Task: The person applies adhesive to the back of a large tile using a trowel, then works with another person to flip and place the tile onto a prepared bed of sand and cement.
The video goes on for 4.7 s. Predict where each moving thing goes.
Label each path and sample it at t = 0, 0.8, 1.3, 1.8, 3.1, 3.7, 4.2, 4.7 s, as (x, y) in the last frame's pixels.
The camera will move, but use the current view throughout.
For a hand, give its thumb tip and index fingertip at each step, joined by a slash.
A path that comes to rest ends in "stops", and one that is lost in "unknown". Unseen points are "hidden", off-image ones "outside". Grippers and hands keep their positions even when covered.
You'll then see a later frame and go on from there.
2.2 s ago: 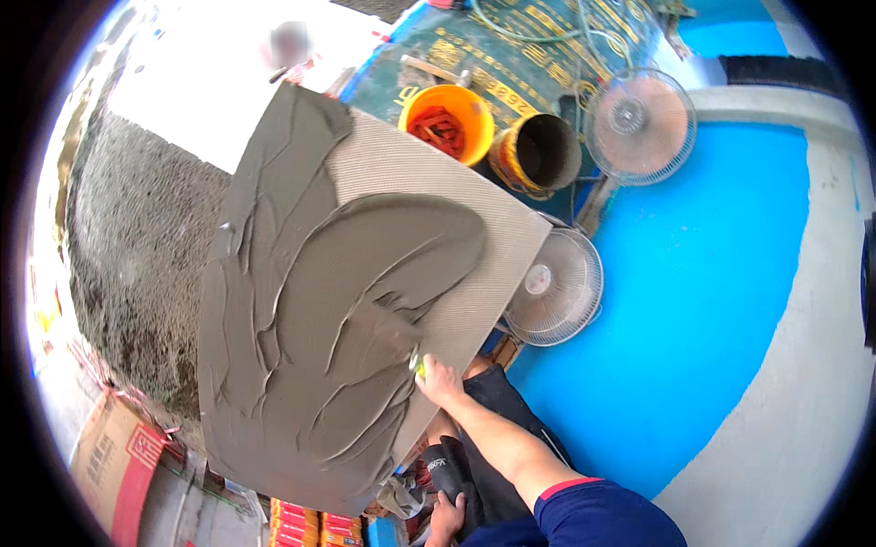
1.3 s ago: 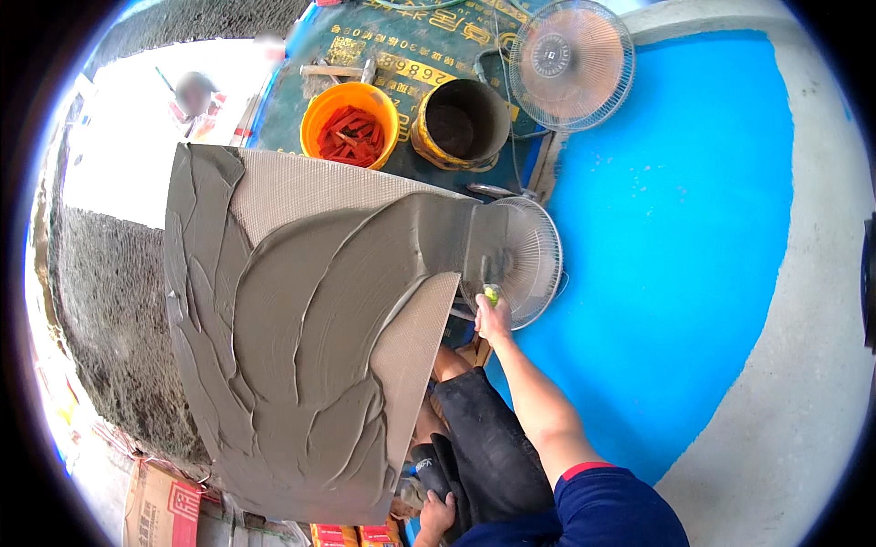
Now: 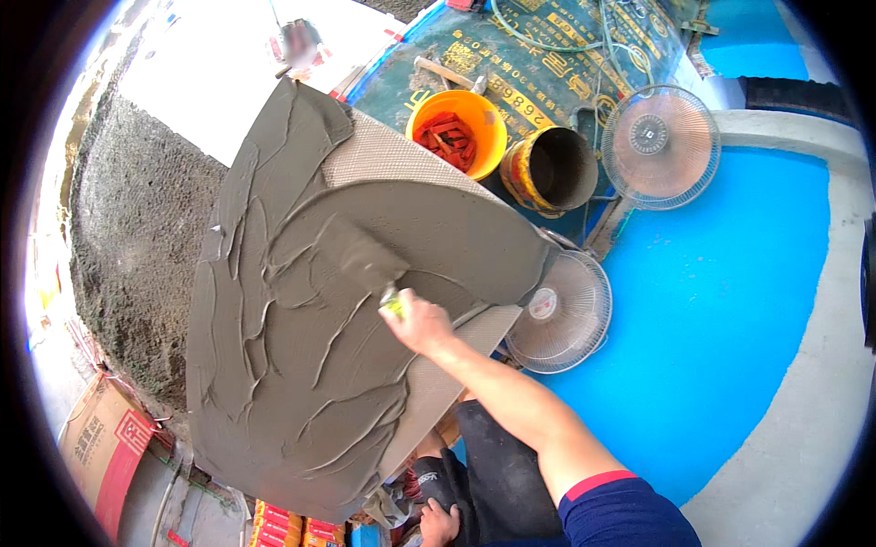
flat trowel with yellow-green handle: (370, 267) (589, 253) (377, 241) (318, 225) (378, 198) (348, 182) (520, 299) (364, 401)
left hand: (457, 506)/(429, 501) (453, 504)/(424, 497) (463, 502)/(434, 494) (465, 501)/(437, 494) (460, 501)/(434, 495) (463, 502)/(437, 496) (444, 518)/(423, 506) (423, 524)/(406, 509)
right hand: (385, 310)/(405, 302) (577, 289)/(580, 296) (383, 282)/(389, 289) (322, 262)/(340, 247) (363, 234)/(358, 248) (318, 224)/(334, 228) (498, 334)/(502, 341) (381, 435)/(390, 424)

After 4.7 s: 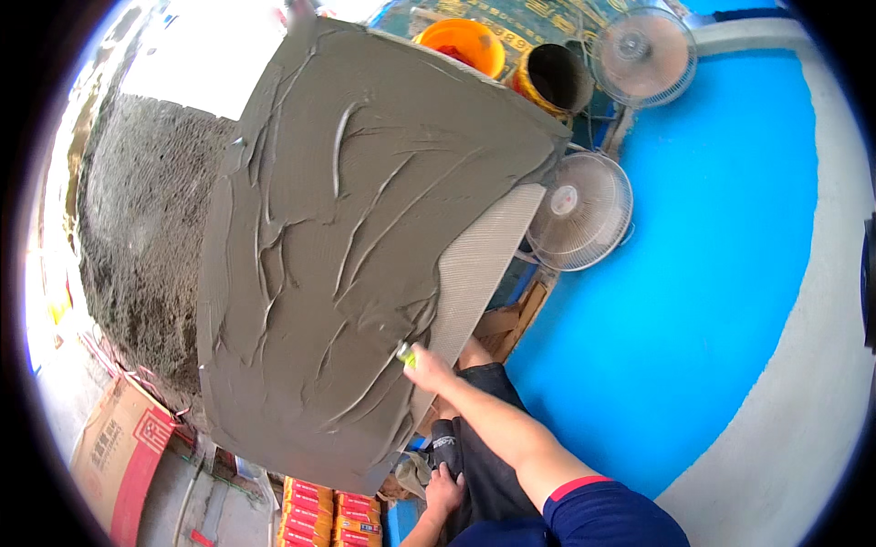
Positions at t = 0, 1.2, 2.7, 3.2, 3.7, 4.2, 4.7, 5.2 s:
flat trowel with yellow-green handle: (385, 328) (575, 217) (333, 405) (343, 230) (480, 294) (478, 276) (532, 303) (442, 369)
left hand: (464, 476)/(443, 461) (453, 481)/(431, 470) (454, 513)/(444, 505) (441, 510)/(432, 502) (423, 510)/(412, 502) (421, 509)/(413, 499) (415, 515)/(408, 506) (402, 524)/(397, 510)
right hand: (406, 365)/(415, 353) (555, 254)/(564, 258) (366, 414)/(361, 404) (337, 275)/(352, 270) (463, 334)/(469, 338) (489, 319)/(495, 308) (522, 346)/(525, 346) (457, 395)/(464, 383)

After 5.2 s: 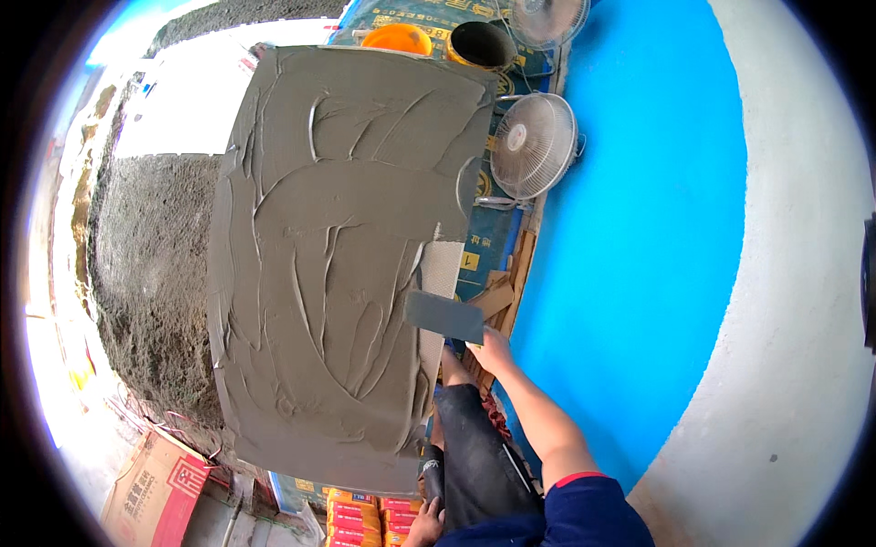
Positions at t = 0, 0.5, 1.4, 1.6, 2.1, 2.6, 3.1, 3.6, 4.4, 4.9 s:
flat trowel with yellow-green handle: (448, 319) (436, 270) (504, 335) (495, 314) (469, 246) (457, 299) (508, 141) (426, 202) (388, 445) (434, 286)
left hand: (443, 509)/(436, 495) (454, 515)/(439, 494) (465, 507)/(445, 485) (462, 507)/(442, 487) (466, 505)/(444, 484) (464, 503)/(443, 482) (467, 496)/(446, 477) (469, 501)/(448, 486) (451, 514)/(437, 498) (456, 513)/(439, 496)
right hand: (468, 342)/(474, 329) (468, 283)/(465, 274) (498, 356)/(500, 347) (486, 335)/(493, 327) (490, 273)/(494, 271) (490, 315)/(497, 308) (522, 177)/(530, 174) (466, 207)/(472, 197) (429, 446)/(427, 441) (463, 322)/(468, 306)

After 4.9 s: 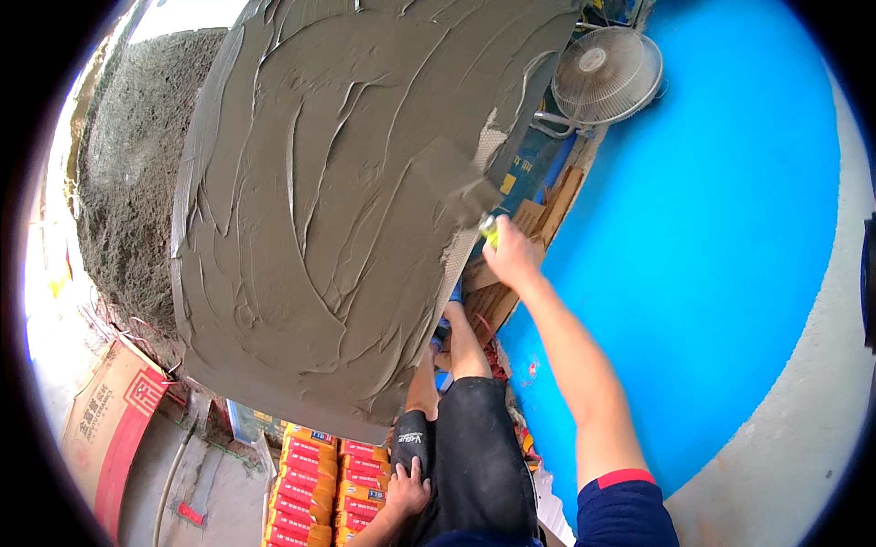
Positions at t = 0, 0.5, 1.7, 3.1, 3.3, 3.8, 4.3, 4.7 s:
flat trowel with yellow-green handle: (461, 189) (470, 158) (496, 246) (453, 362) (391, 406) (400, 341) (464, 220) (441, 286)
left hand: (429, 482)/(412, 458) (438, 480)/(418, 456) (443, 478)/(425, 454) (470, 468)/(449, 450) (474, 466)/(454, 448) (471, 466)/(449, 446) (465, 470)/(444, 452) (461, 473)/(439, 453)
right hand: (489, 242)/(499, 222) (491, 197)/(502, 185) (494, 299)/(503, 295) (497, 368)/(493, 352) (430, 421)/(427, 404) (427, 376)/(435, 362) (479, 267)/(493, 264) (456, 329)/(469, 323)

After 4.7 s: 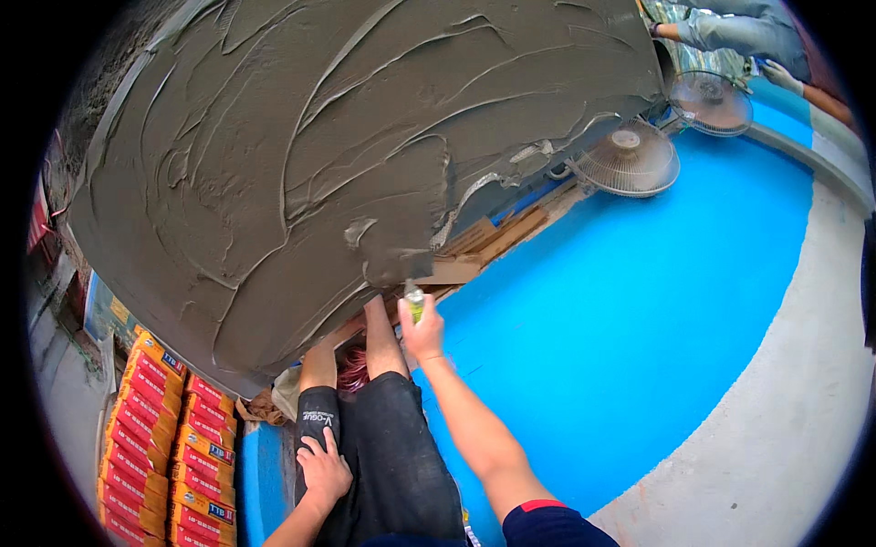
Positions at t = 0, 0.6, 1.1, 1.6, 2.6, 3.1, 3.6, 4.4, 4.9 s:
flat trowel with yellow-green handle: (405, 250) (459, 224) (568, 195) (552, 172) (343, 264) (488, 257) (362, 287) (408, 201) (228, 331)
right hand: (401, 302)/(414, 300) (456, 278)/(470, 275) (548, 230)/(554, 237) (544, 214)/(542, 222) (364, 322)/(382, 314) (471, 298)/(479, 301) (364, 340)/(381, 325) (404, 256)/(406, 262) (254, 362)/(260, 343)

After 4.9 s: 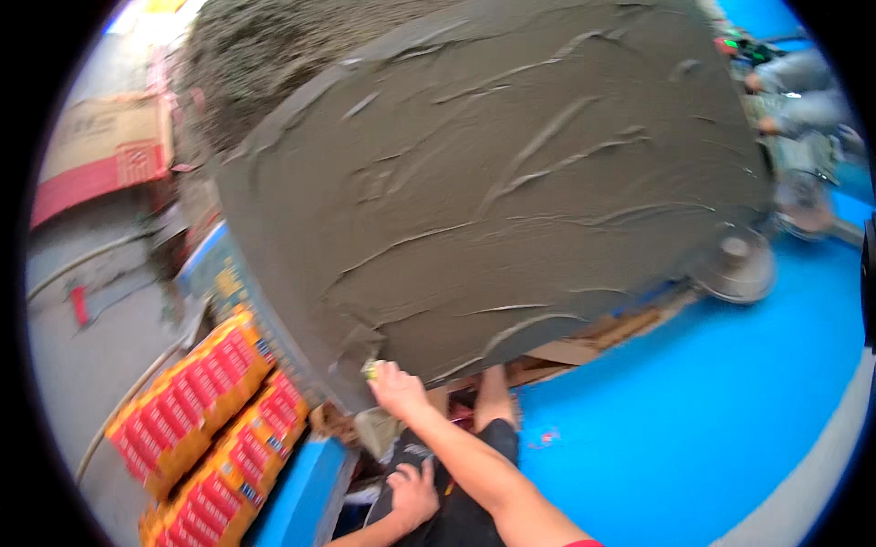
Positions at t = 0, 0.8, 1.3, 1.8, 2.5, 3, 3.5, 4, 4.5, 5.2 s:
flat trowel with yellow-green handle: (352, 347) (708, 247) (727, 253) (724, 222) (633, 179) (358, 285) (680, 264) (814, 289) (855, 257) (851, 235)
left hand: (431, 489)/(423, 463) (422, 484)/(421, 455) (426, 479)/(431, 451) (414, 476)/(421, 451) (431, 485)/(431, 457) (432, 484)/(428, 456) (424, 456)/(415, 431) (380, 436)/(373, 420) (357, 444)/(354, 436) (370, 485)/(365, 472)
right hand: (370, 382)/(381, 368) (700, 269)/(690, 278) (720, 275)/(718, 285) (719, 242)/(710, 248) (640, 216)/(633, 223) (373, 326)/(384, 304) (673, 302)/(670, 306) (829, 304)/(821, 301) (866, 279)/(861, 276) unknown

